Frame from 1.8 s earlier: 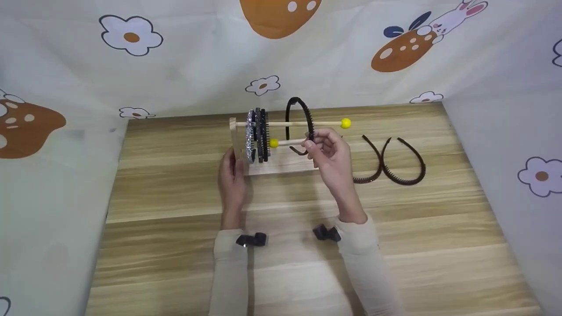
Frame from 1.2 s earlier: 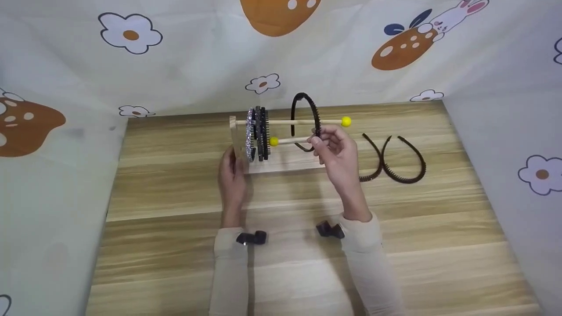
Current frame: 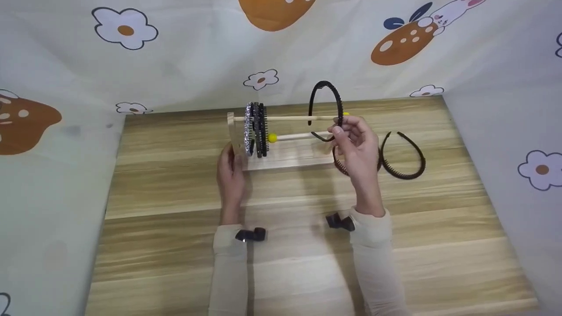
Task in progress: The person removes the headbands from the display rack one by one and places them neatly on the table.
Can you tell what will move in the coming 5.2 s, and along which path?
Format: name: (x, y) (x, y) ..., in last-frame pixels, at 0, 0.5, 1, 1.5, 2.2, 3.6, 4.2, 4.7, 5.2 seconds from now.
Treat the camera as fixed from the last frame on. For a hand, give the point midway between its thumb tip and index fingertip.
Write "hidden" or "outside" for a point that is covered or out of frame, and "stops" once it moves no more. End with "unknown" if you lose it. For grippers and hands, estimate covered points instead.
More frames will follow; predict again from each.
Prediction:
black toothed headband: (326, 111) (336, 108) (346, 106) (358, 105) (374, 112) (417, 138) (436, 144) (448, 150) (451, 154)
right hand: (331, 127) (342, 125) (351, 123) (362, 122) (378, 124) (420, 158) (440, 171) (452, 176) (456, 178)

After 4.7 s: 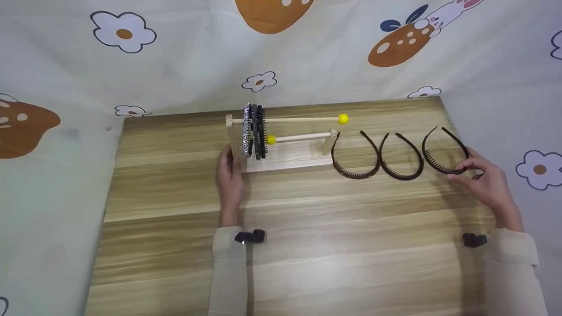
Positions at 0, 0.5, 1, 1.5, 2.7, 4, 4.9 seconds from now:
right hand: (451, 177) (455, 179) (450, 181) (447, 183) (437, 176) (358, 173) (310, 160)

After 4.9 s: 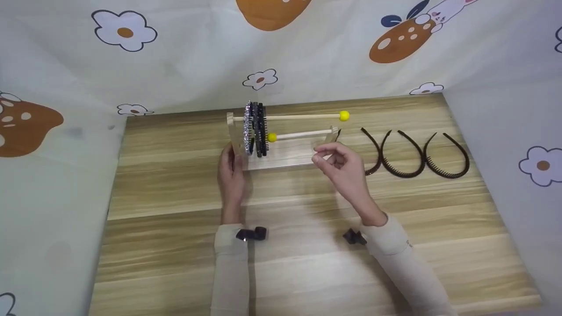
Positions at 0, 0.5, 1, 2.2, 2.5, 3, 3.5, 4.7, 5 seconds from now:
black toothed headband: (263, 129) (263, 129) (263, 129) (264, 128) (268, 128) (276, 127) (284, 122) (310, 112) (322, 109)
right hand: (311, 157) (291, 148) (268, 142) (259, 142) (263, 140) (275, 136) (286, 131) (314, 124) (326, 120)

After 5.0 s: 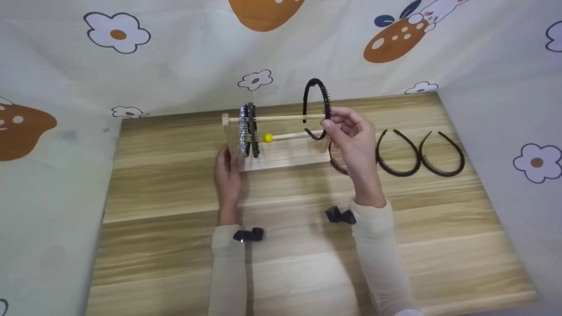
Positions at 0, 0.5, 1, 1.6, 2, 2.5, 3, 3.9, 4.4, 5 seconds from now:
black toothed headband: (317, 109) (337, 106) (349, 105) (358, 110) (359, 117) (368, 127) (372, 144) (367, 174) (367, 188) (361, 203)
right hand: (321, 120) (342, 117) (355, 117) (363, 125) (363, 134) (371, 149) (379, 165) (379, 201) (379, 216) (374, 229)

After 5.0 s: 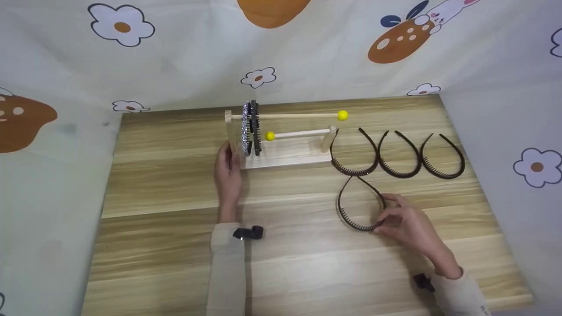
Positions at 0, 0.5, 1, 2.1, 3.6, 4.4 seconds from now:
right hand: (373, 229) (370, 231) (368, 229) (361, 201) (309, 167) (284, 154)

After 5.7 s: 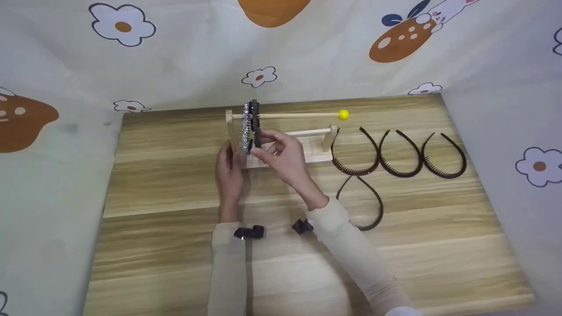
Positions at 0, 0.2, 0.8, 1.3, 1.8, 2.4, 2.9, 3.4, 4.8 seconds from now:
dark rhinestone headband: (256, 126) (257, 125) (261, 124) (267, 125) (270, 122) (277, 115) (290, 110) (306, 107) (340, 100)
right hand: (251, 144) (251, 145) (259, 141) (265, 138) (270, 134) (283, 127) (299, 124) (313, 122) (344, 117)

